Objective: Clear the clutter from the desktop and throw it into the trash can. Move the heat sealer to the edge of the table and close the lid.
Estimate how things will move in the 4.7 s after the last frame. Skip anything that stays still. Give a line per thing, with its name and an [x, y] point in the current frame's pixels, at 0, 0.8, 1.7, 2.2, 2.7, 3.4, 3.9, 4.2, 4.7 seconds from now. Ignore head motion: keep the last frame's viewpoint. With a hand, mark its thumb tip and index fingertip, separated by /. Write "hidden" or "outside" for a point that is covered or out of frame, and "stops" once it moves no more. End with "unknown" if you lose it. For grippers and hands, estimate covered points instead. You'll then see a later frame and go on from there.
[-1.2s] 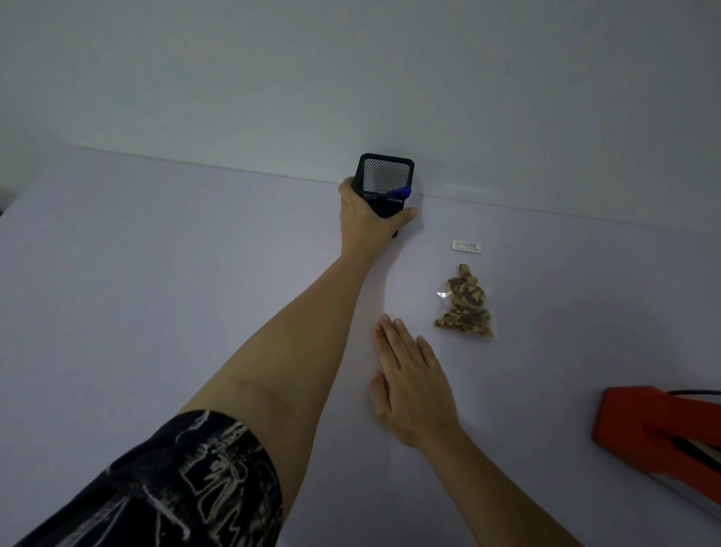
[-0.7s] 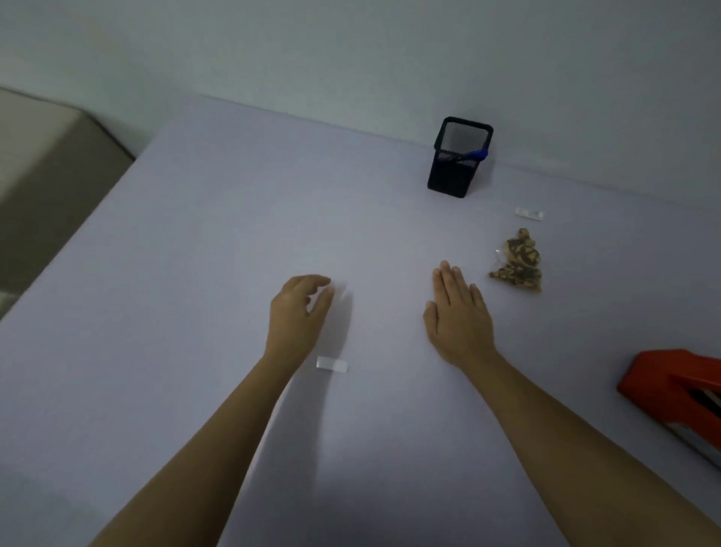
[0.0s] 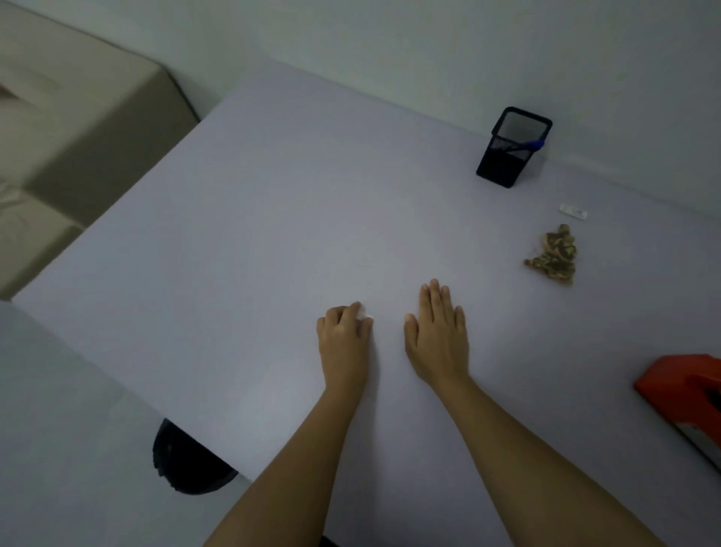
small white paper strip: [362, 314] [46, 424] [210, 442] [209, 448] [209, 448] hidden hidden hidden hidden
orange heat sealer: [689, 400] [689, 400] [689, 400] [689, 400] [689, 400] [689, 400] [689, 400] [704, 400] outside
left hand: [364, 320]/[357, 309] [53, 419]/[34, 421] [201, 444]/[200, 437] [123, 456]/[130, 444] outside [635, 479]/[640, 450] [661, 436]/[642, 368] [691, 421]/[687, 364] [708, 320]/[712, 281]
right hand: [412, 316]/[427, 291] [138, 415]/[156, 369] [233, 446]/[254, 433] [155, 450]/[181, 413] outside outside outside outside outside

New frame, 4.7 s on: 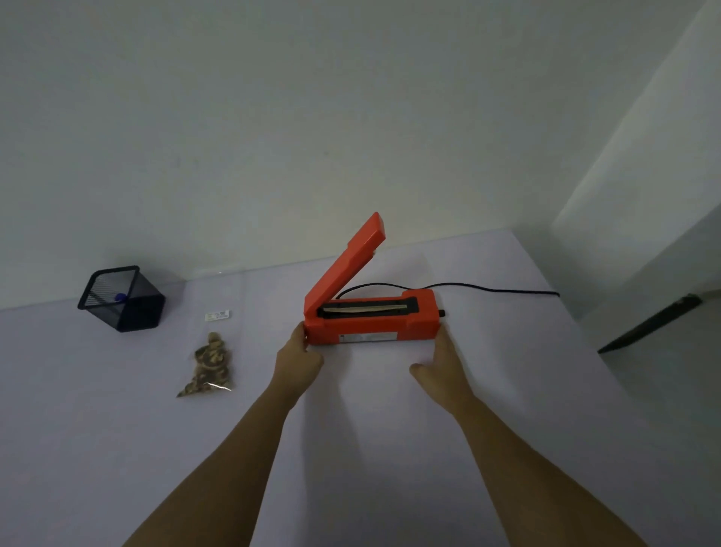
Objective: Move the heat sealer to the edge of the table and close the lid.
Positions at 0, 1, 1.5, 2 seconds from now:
orange heat sealer: [373, 318] [369, 267] [369, 258] [375, 259]
left hand: [315, 354]/[310, 319] [317, 293]/[295, 248] [337, 280]/[350, 236] [330, 279]/[335, 229]
right hand: [412, 365]/[433, 319] [410, 307]/[427, 265] [415, 308]/[427, 266] [425, 300]/[438, 257]

